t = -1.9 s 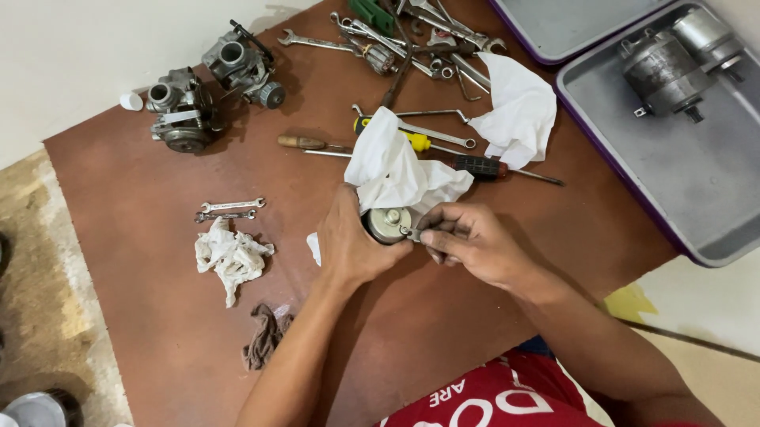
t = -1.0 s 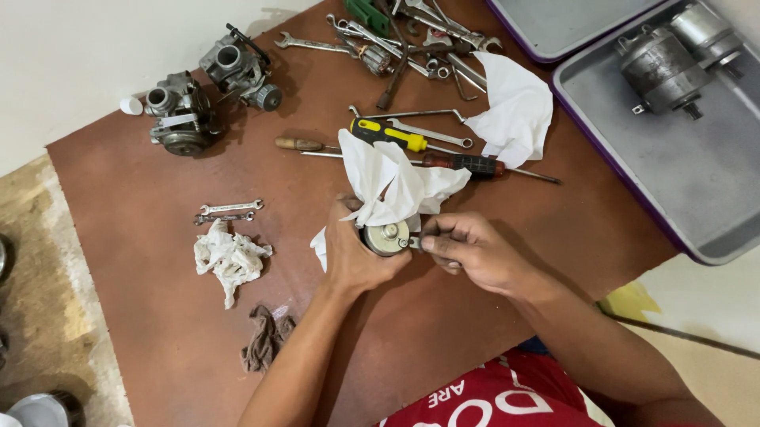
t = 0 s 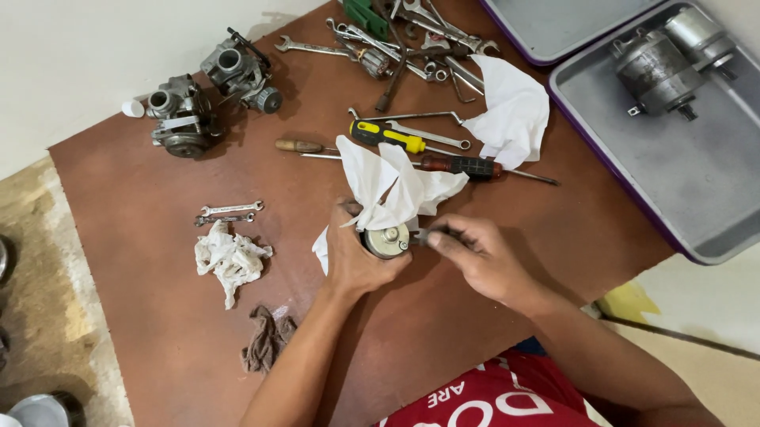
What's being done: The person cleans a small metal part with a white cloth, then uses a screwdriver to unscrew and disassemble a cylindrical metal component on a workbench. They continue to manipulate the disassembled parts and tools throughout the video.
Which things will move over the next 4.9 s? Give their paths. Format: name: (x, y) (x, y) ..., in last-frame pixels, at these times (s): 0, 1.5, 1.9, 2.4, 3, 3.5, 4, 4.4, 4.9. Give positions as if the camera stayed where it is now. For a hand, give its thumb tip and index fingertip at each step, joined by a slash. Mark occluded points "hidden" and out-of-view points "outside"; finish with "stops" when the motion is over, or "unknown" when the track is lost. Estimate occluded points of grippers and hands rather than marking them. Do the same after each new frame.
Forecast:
cylindrical metal starter motor: (385, 240) (387, 243) (389, 244) (384, 243) (388, 232) (392, 230) (403, 227) (397, 241) (403, 252)
white cloth: (389, 186) (390, 189) (394, 190) (385, 192) (380, 181) (383, 179) (388, 179) (396, 187) (405, 199)
small flat notched metal wrench: (422, 236) (412, 248) (412, 248) (406, 245) (413, 234) (416, 232) (424, 230) (422, 239) (424, 252)
left hand: (409, 242)/(363, 206) (412, 244)/(364, 213) (415, 249)/(368, 213) (413, 237)/(365, 206) (405, 227)/(392, 203) (403, 223)/(392, 207) (418, 218)/(377, 201) (418, 236)/(374, 210) (427, 253)/(385, 218)
right hand: (432, 239)/(423, 243) (422, 249)/(421, 260) (422, 241)/(420, 254) (417, 242)/(418, 254) (420, 234)/(419, 248) (424, 231)/(420, 243) (430, 228)/(427, 241) (434, 239)/(435, 251) (426, 246)/(465, 249)

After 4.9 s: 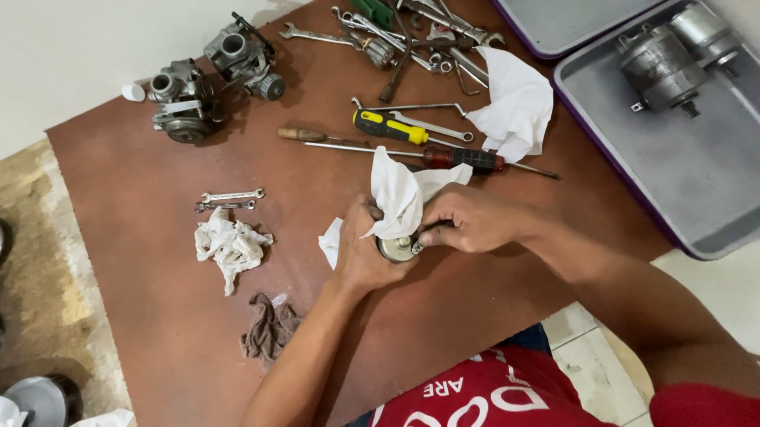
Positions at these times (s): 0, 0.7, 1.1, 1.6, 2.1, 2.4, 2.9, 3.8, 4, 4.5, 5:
cylindrical metal starter motor: (398, 247) (391, 242) (387, 233) (387, 221) (394, 221) (385, 213) (303, 201) (354, 215) (362, 220) (363, 229) (348, 241)
white cloth: (401, 193) (397, 192) (393, 181) (384, 167) (384, 168) (373, 161) (296, 161) (345, 156) (353, 161) (356, 170) (348, 182)
small flat notched metal wrench: (419, 246) (413, 242) (410, 233) (413, 223) (418, 225) (422, 221) (446, 211) (445, 208) (444, 206) (438, 188) (446, 157)
left hand: (422, 248)/(381, 212) (418, 234)/(371, 203) (414, 226)/(366, 196) (408, 218)/(365, 191) (411, 209)/(368, 195) (406, 214)/(368, 191) (329, 210)/(287, 186) (351, 221)/(335, 200) (362, 242)/(345, 206) (385, 253)/(342, 213) (382, 210)/(349, 180)
right hand: (421, 240)/(459, 244) (419, 236)/(434, 253) (415, 226)/(419, 244) (423, 224)/(422, 241) (427, 224)/(419, 239) (429, 220)/(419, 234) (454, 207)/(442, 220) (452, 208)/(442, 222) (452, 206)/(441, 219) (445, 191)/(435, 194) (443, 164)/(437, 155)

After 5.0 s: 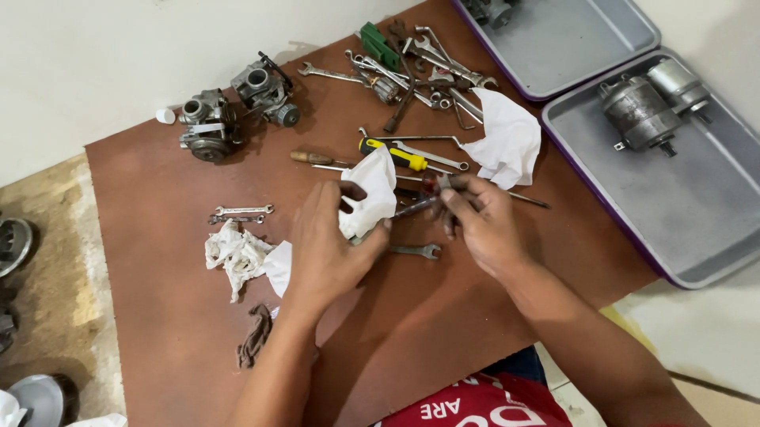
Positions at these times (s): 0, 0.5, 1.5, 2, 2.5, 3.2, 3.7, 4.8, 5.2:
small flat notched metal wrench: (445, 186) (396, 152) (378, 141) (360, 136) (343, 143) (331, 147) (334, 143) (356, 143) (364, 141)
short dark metal file: (406, 195) hidden hidden hidden hidden hidden (428, 172) (366, 123) (364, 126)
left hand: (386, 227)/(359, 199) (403, 166)/(386, 152) (380, 145)/(378, 138) (352, 138)/(357, 132) (336, 139)/(339, 142) (319, 140)/(322, 145) (320, 137)/(325, 141) (359, 147)/(352, 148) (369, 147)/(360, 148)
right hand: (442, 192)/(437, 184) (399, 162)/(391, 147) (385, 162)/(386, 133) (367, 164)/(365, 128) (357, 162)/(354, 132) (410, 204)/(404, 189) (441, 188)/(434, 166) (381, 141)/(380, 127) (383, 143)/(380, 132)

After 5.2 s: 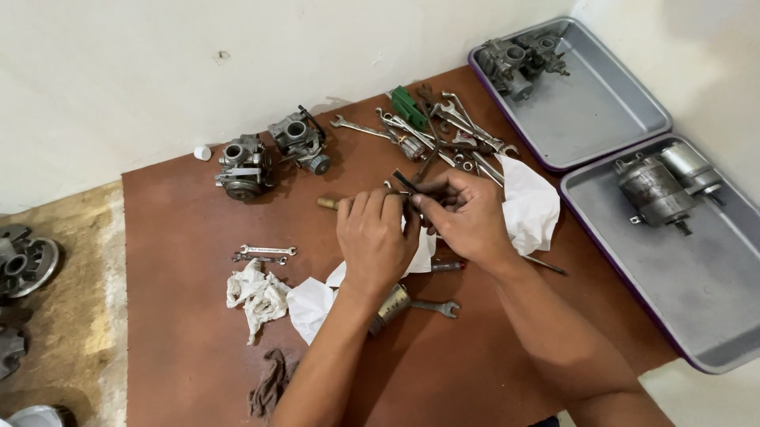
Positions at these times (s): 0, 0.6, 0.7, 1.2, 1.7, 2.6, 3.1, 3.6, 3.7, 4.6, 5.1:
small flat notched metal wrench: (405, 197) (410, 196) (410, 200) (415, 197) (424, 205) (425, 211) (425, 221) (425, 224) (425, 224) (418, 218) (417, 218)
short dark metal file: (407, 184) (425, 179) (422, 180) (427, 189) (437, 203) (437, 203) (431, 210) (431, 210) (431, 211) (426, 206) (425, 206)
left hand: (409, 202)/(402, 203) (414, 227)/(396, 190) (413, 229)/(404, 204) (410, 219)/(402, 223) (417, 222)/(408, 228) (418, 225)/(412, 231) (421, 232)/(408, 238) stops
right hand: (421, 199)/(419, 189) (429, 192)/(421, 181) (424, 193)/(419, 184) (438, 204)/(431, 193) (442, 231)/(443, 207) (452, 218)/(449, 211) (442, 220)/(440, 220) (444, 225)/(440, 229) (442, 221)/(436, 224) (438, 220)/(429, 228) (436, 222)/(428, 229)

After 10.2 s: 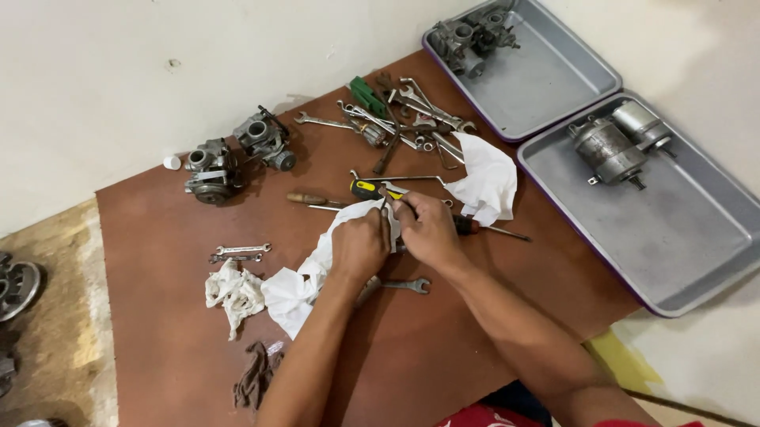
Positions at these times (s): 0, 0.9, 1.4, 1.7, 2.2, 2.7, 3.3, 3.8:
left hand: (384, 216)/(374, 231) (387, 218)/(377, 232) (373, 216)/(364, 224) (377, 218)/(365, 230) (381, 224)/(368, 231) (380, 223)/(372, 232) (384, 223)/(374, 237) (389, 230)/(377, 236)

